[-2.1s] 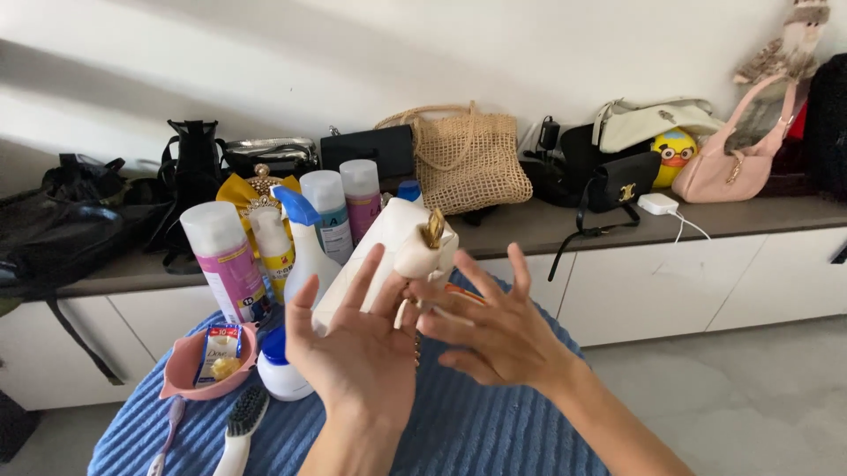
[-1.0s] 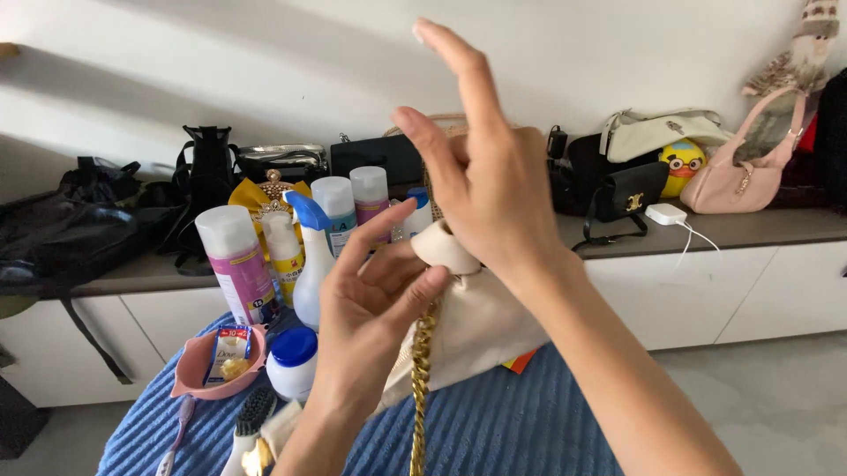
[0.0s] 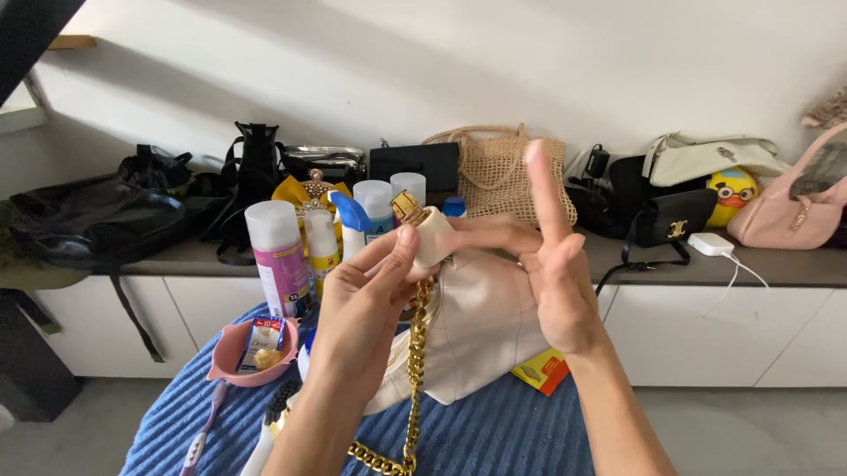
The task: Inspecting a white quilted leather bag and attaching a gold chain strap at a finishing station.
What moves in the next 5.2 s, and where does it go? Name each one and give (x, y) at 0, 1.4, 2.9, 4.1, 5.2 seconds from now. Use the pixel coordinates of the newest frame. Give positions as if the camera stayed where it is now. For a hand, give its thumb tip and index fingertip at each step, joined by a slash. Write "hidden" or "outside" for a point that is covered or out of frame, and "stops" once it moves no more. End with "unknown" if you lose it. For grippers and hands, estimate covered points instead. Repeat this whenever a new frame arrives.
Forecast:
white quilted bag with gold chain: (461, 321) (448, 331) (440, 335) (448, 340) (440, 348)
left hand: (411, 233)/(439, 232) (395, 226)/(412, 254) (374, 221)/(397, 237) (382, 221)/(402, 229) (421, 269)/(448, 253)
right hand: (575, 246)/(537, 149) (544, 242)/(488, 144) (505, 259)/(433, 172) (555, 196)/(453, 147) (540, 212)/(523, 160)

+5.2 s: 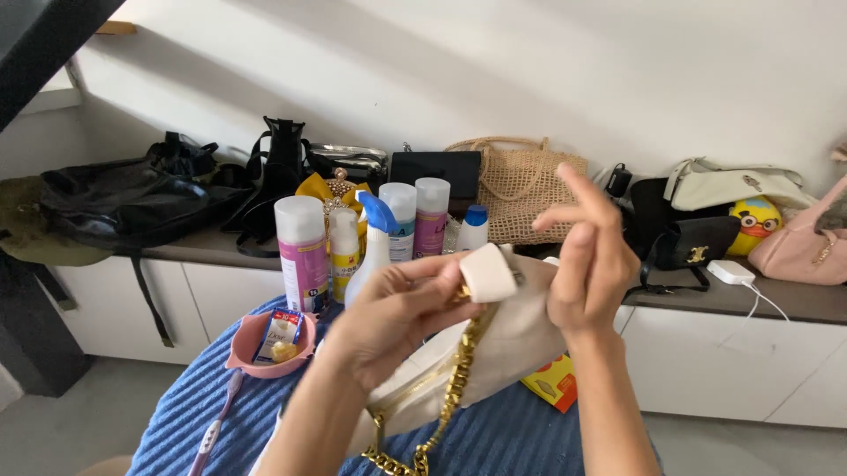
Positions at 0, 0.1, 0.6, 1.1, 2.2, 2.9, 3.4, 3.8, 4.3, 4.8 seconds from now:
white quilted bag with gold chain: (470, 354) (481, 352) (473, 358) (474, 349) (477, 364) (479, 368) (472, 364) (475, 369) (460, 344) (454, 343)
left hand: (457, 274)/(483, 260) (472, 283)/(490, 267) (521, 321)/(532, 292) (514, 312)/(522, 278) (530, 338)/(536, 305) (532, 341)/(544, 302) (525, 326)/(523, 320) (532, 332)/(515, 324) (484, 280)/(475, 282) (471, 268)/(469, 261)
right hand: (588, 225)/(571, 172) (598, 215)/(592, 164) (571, 203)/(594, 142) (556, 324)/(518, 280) (574, 341)/(559, 257) (558, 354)/(533, 292) (543, 327)/(532, 269) (551, 309)/(521, 249) (546, 307)/(529, 233) (525, 312)/(529, 241)

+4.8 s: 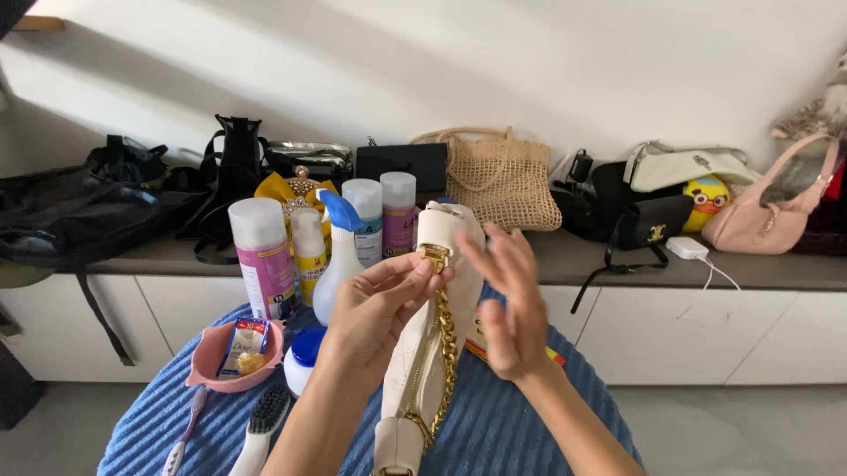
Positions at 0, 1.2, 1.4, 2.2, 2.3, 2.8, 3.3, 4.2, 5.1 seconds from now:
white quilted bag with gold chain: (423, 337) (428, 335) (429, 335) (425, 325) (427, 326) (410, 332) (408, 325) (406, 329) (397, 336)
left hand: (436, 261)/(435, 254) (426, 269)/(424, 267) (428, 267)/(428, 268) (410, 263)/(414, 268) (408, 265)/(410, 271) (405, 258)/(417, 270) (383, 250)/(400, 265) (370, 244)/(389, 251) (380, 246)/(391, 260)
right hand: (490, 301)/(490, 230) (556, 266)/(530, 226) (536, 288)/(532, 221) (549, 186)/(506, 143) (512, 214)/(482, 162) (464, 266)/(463, 217) (456, 269)/(444, 216) (458, 271)/(463, 216) (401, 289)/(385, 260)

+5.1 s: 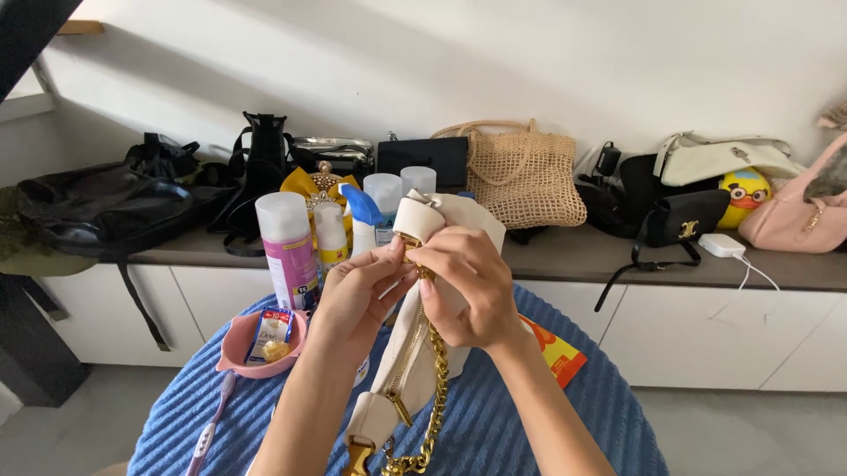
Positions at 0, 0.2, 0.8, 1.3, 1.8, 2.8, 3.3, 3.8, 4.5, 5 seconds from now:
white quilted bag with gold chain: (417, 331) (414, 334) (423, 317) (424, 322) (429, 320) (432, 322) (446, 327) (438, 314) stops
left hand: (401, 240)/(411, 254) (401, 236)/(409, 252) (415, 238)/(414, 244) (431, 261)/(409, 251) (408, 248)/(419, 249) (438, 262)/(421, 251) (433, 239)/(447, 228) (423, 203)/(391, 185) (446, 225)/(436, 182) (432, 222)/(429, 172)
right hand: (421, 283)/(406, 254) (424, 279)/(404, 257) (456, 234)/(425, 219) (457, 229)/(445, 195) (472, 223)/(454, 192) (491, 209)/(471, 176) (524, 195)/(497, 162) (526, 216)/(508, 156) (494, 221)/(488, 136) (513, 228)/(508, 139)

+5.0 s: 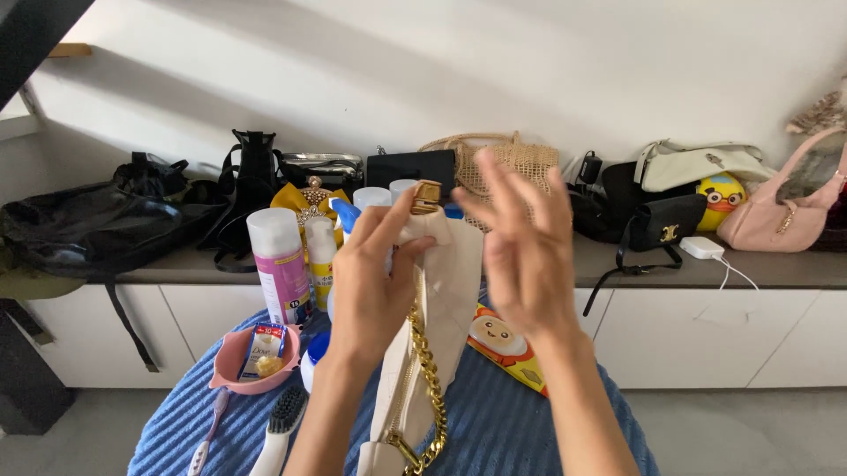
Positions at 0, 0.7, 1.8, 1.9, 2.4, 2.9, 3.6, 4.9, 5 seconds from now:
left hand: (419, 236)/(414, 189) (419, 233)/(408, 192) (410, 242)/(410, 194) (408, 242)/(408, 195) (390, 260)/(399, 186) (404, 236)/(393, 216) (404, 239)/(411, 198) (405, 238)/(411, 189) (410, 238)/(415, 192)
right hand: (493, 240)/(486, 158) (522, 220)/(507, 144) (487, 232)/(529, 141) (484, 238)/(523, 141) (478, 231)/(511, 150) (436, 246)/(453, 169) (493, 216)/(519, 143) (492, 224)/(496, 140) (495, 227)/(500, 140)

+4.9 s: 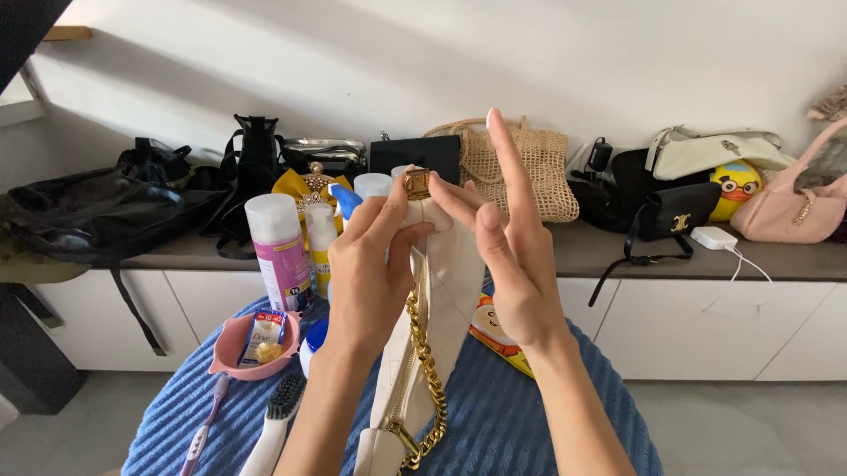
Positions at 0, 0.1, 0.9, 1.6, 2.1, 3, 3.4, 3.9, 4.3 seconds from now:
white quilted bag with gold chain: (426, 321) (427, 322) (423, 325) (412, 322) (416, 326) (419, 323) (424, 318) (414, 324) (408, 327)
left hand: (401, 224)/(407, 173) (406, 224)/(411, 176) (404, 230)/(390, 162) (378, 210)/(382, 184) (407, 232)/(416, 191) (397, 229)/(411, 185) (400, 223)/(411, 186) (389, 219)/(382, 193) (383, 222)/(400, 228)
right hand: (487, 209)/(495, 119) (490, 212)/(499, 119) (458, 227)/(486, 143) (452, 241)/(460, 199) (437, 233)/(433, 188) (474, 229)/(461, 152) (497, 214)/(487, 142) (443, 258)/(425, 232) (427, 309)/(417, 279)

